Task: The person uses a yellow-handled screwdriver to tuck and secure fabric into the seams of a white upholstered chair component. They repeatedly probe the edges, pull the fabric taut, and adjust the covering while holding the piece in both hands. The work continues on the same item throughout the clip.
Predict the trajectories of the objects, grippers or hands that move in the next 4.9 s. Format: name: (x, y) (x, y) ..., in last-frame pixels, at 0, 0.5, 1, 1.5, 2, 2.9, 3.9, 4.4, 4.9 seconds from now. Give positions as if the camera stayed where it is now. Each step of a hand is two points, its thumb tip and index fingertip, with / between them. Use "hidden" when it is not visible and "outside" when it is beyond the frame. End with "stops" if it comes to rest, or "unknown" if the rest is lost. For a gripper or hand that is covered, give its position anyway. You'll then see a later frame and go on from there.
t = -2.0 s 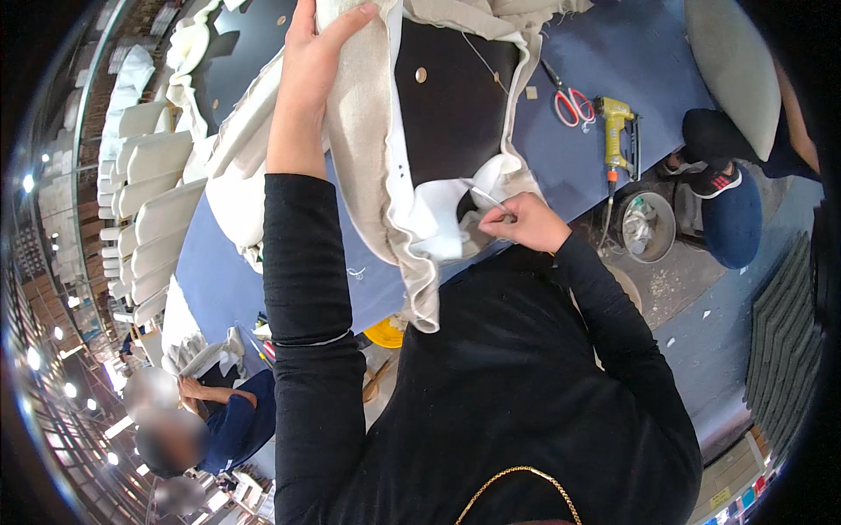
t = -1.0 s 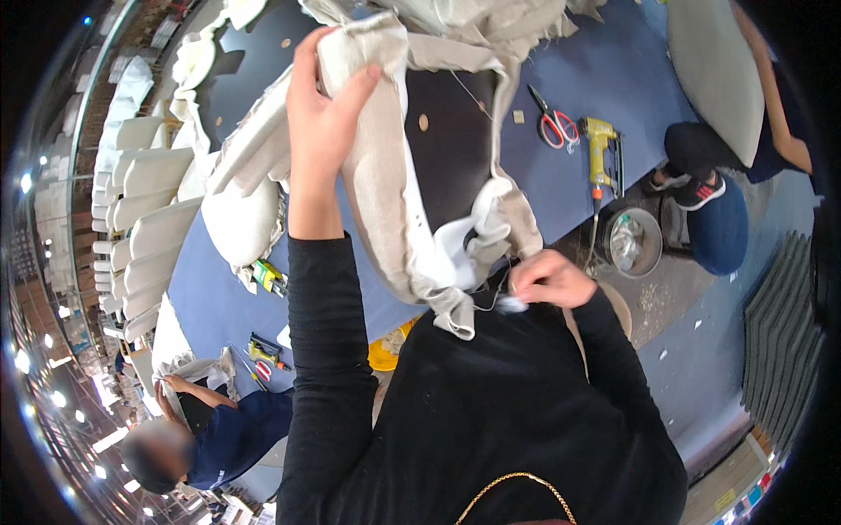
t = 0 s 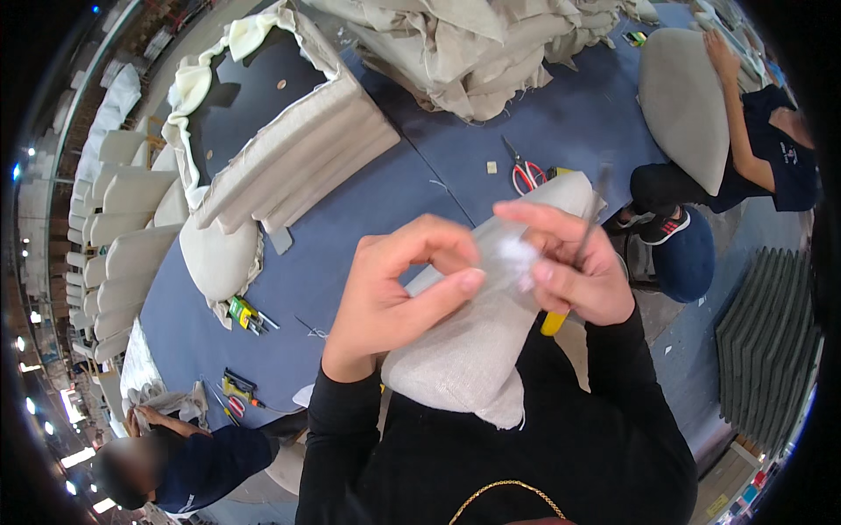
beige fabric-covered chair backrest: (484, 308) (484, 308) (484, 308) (484, 308) (484, 308) (380, 241) (366, 237) (342, 259) (341, 257)
yellow-handled screwdriver: (576, 269) (574, 246) (561, 237) (559, 244) (458, 196) (419, 279) (362, 272) (431, 344) (454, 284)
small wad of white stuffing: (515, 252) (550, 208) (494, 237) (537, 211) (440, 139) (378, 249) (343, 277) (315, 265) (321, 276)
left hand: (478, 287)/(476, 257) (419, 244)/(429, 237) (466, 234)/(466, 196) (390, 215)/(369, 169) (411, 314)/(375, 269) (287, 235)/(281, 227) (312, 258)/(300, 262) (292, 259)/(288, 260) (293, 266)/(293, 267)
right hand: (541, 268)/(504, 226) (554, 213)/(544, 184) (493, 251)/(486, 228) (552, 187)/(528, 212) (451, 107)/(430, 169) (383, 245)/(385, 261) (321, 287)/(340, 274) (436, 365)/(414, 341) (470, 305)/(442, 266)

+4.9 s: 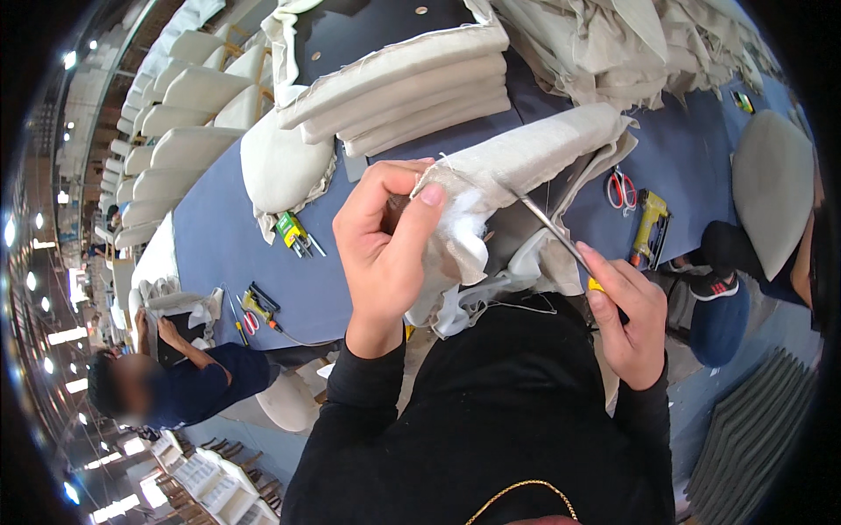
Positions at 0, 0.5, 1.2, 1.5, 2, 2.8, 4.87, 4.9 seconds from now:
beige fabric-covered chair backrest: (506, 197) (529, 189) (536, 187) (541, 186) (524, 202) (546, 268) (626, 213) (625, 214)
yellow-handled screwdriver: (585, 266) (547, 287) (547, 291) (544, 288) (586, 321) (642, 374) (632, 314) (629, 315)
small wad of white stuffing: (463, 210) (459, 231) (453, 223) hidden hidden hidden hidden hidden
left hand: (434, 187)/(430, 189) (440, 212)/(435, 204) (435, 208)/(430, 200) (454, 244)/(454, 229) (484, 317)/(496, 280) (523, 372)/(556, 248) (523, 294)/(551, 185) (524, 298)/(557, 192)
right hand: (591, 292)/(581, 244) (559, 308)/(547, 268) (562, 313)/(553, 276) (552, 307)/(545, 269) (595, 337)/(585, 303) (640, 388)/(640, 358) (634, 322)/(634, 310) (634, 321)/(633, 309)

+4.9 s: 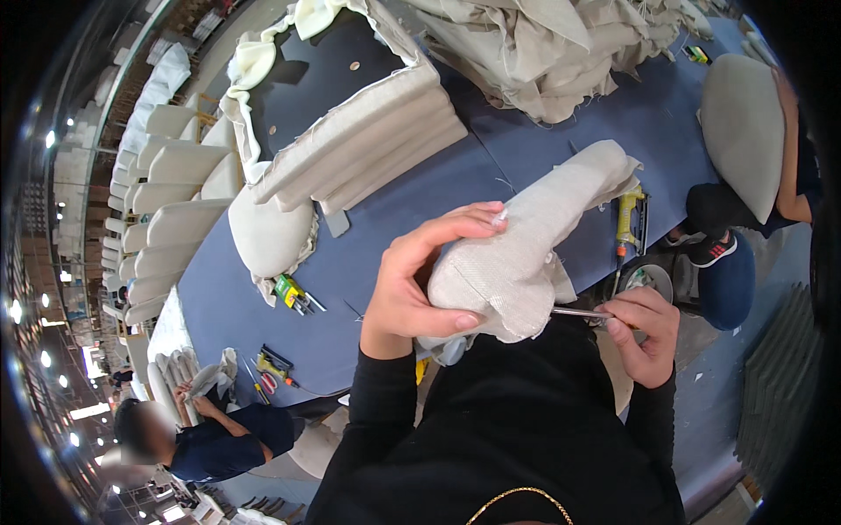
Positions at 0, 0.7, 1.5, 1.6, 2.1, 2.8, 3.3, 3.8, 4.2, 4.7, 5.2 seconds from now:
beige fabric-covered chair backrest: (528, 243) (552, 256) (555, 259) (555, 259) (575, 262) (581, 277) (559, 296) (551, 297) (504, 212) (544, 197) (539, 200)
yellow-handled screwdriver: (602, 316) (634, 328) (638, 339) (641, 336) (711, 268) (733, 273) (681, 215) (698, 216) (683, 188) (504, 240) (514, 259)
left hand: (475, 330)/(485, 227) (505, 352)/(527, 264) (509, 363)/(534, 281) (507, 363)/(530, 281) (535, 362)/(564, 275) (571, 377)/(617, 284) (571, 384)/(621, 298) (565, 346)/(586, 277) (608, 208)/(605, 124) (519, 266)/(510, 248) (516, 279)/(510, 258)
right hand: (608, 321)/(606, 310) (635, 331)/(641, 319) (631, 342)/(644, 327) (640, 338)/(654, 323) (718, 283)/(725, 250) (738, 279)/(738, 240) (672, 204)/(680, 193) (705, 213)/(692, 195) (652, 215)/(674, 123) (582, 166)/(581, 146) (576, 155)/(574, 141)

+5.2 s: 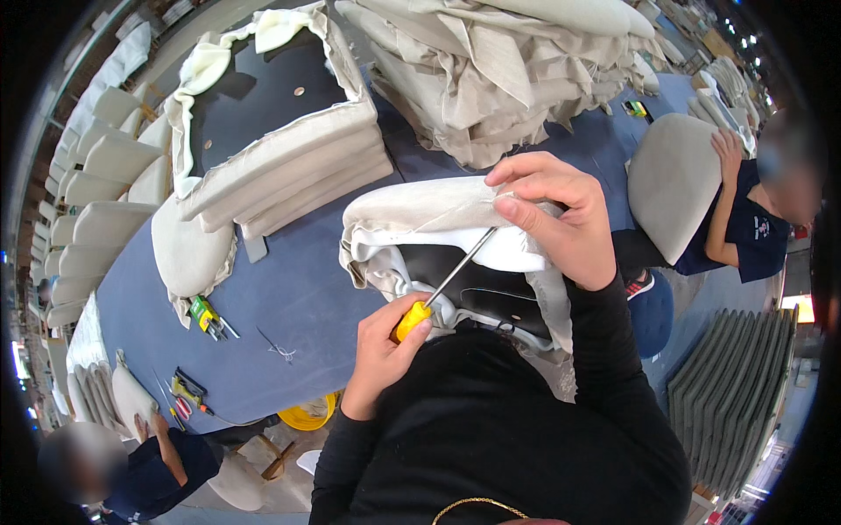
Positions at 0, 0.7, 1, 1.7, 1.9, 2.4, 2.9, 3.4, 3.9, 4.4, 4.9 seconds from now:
beige fabric-covered chair backrest: (460, 256) (492, 252) (489, 257) (479, 277) (472, 285) (469, 290) (461, 300) (462, 301) (460, 304) (457, 301) (455, 300)
yellow-handled screwdriver: (428, 302) (404, 327) (405, 331) (382, 353) (383, 356) (373, 370) (360, 365) (367, 372) (369, 383) (354, 382) (377, 387)
left hand: (430, 322)/(425, 301) (414, 340)/(407, 310) (414, 349)/(406, 312) (391, 371)/(384, 329) (395, 376)/(384, 332) (381, 388)/(376, 345) (369, 382)/(359, 342) (376, 389)/(369, 349) (378, 400)/(371, 359) (364, 400)/(355, 365) (390, 408)/(377, 366)
right hand: (500, 213)/(500, 200) (556, 324)/(548, 236) (548, 335)/(545, 251) (534, 357)/(531, 279) (528, 366)/(526, 291) (534, 381)/(541, 288) (519, 387)/(527, 294) (516, 390)/(526, 294) (515, 391)/(528, 296) (523, 390)/(522, 314) (528, 377)/(528, 314)

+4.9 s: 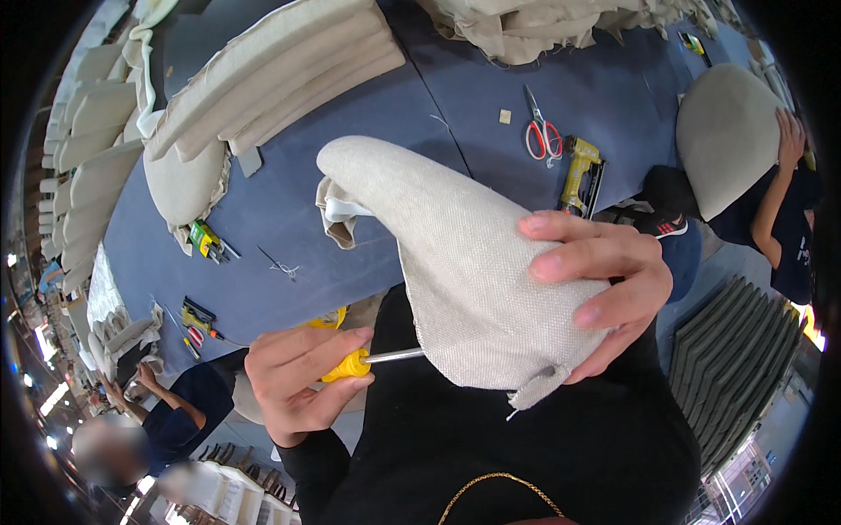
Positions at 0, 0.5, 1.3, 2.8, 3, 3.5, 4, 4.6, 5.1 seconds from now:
beige fabric-covered chair backrest: (467, 262) (472, 255) (476, 261) (462, 295) (434, 311) (433, 308) (449, 311) (454, 219) (456, 220)
yellow-handled screwdriver: (363, 360) (355, 354) (359, 363) (328, 253) (423, 194) (573, 219) (624, 208) (532, 272) (481, 276)
left hand: (379, 383)/(363, 333) (363, 371)/(350, 328) (369, 382)/(353, 333) (330, 268)/(327, 254) (399, 218)/(401, 191) (445, 428)/(446, 357) (443, 411)/(455, 368) (388, 233)/(375, 205) (341, 176)/(332, 182)
right hand: (549, 368)/(570, 317) (548, 361)/(579, 300) (541, 365)/(575, 292) (512, 360)/(466, 239) (482, 291)/(444, 188) (612, 235)/(560, 167) (628, 223)/(621, 165) (534, 295)/(532, 262) (489, 290)/(482, 263)

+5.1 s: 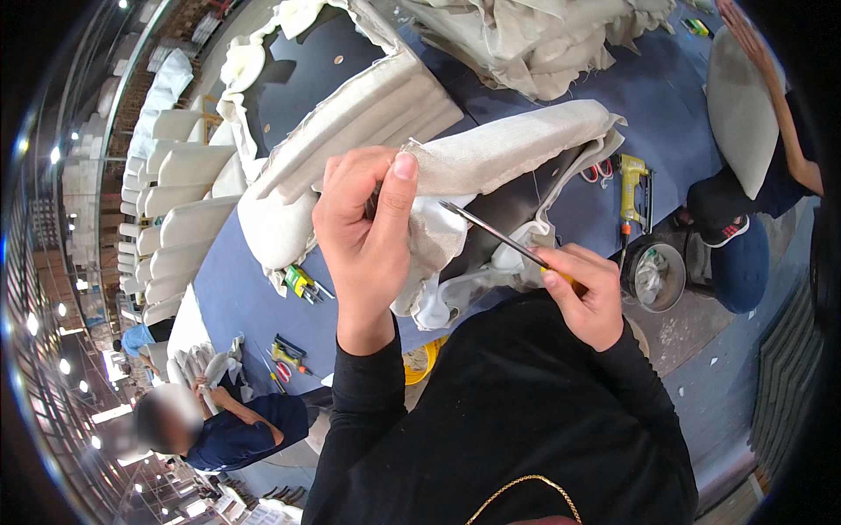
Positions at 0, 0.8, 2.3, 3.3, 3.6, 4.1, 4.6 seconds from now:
beige fabric-covered chair backrest: (493, 190) (504, 184) (503, 191) (505, 256) (500, 262) (501, 264) (502, 256)
yellow-handled screwdriver: (536, 260) (517, 258) (537, 282) (616, 353) (634, 362) (641, 367) (626, 371)
left hand: (413, 165)/(408, 173) (437, 212)/(437, 200) (473, 263)/(478, 228) (505, 363)/(522, 253) (514, 369)/(526, 262) (515, 364)/(527, 268) (516, 356)/(523, 255)
right hand: (545, 272)/(535, 248) (522, 268)/(510, 250) (549, 287)/(529, 281) (620, 357)/(603, 346) (632, 371)/(619, 349) (643, 373)/(628, 349) (624, 378)/(618, 360)

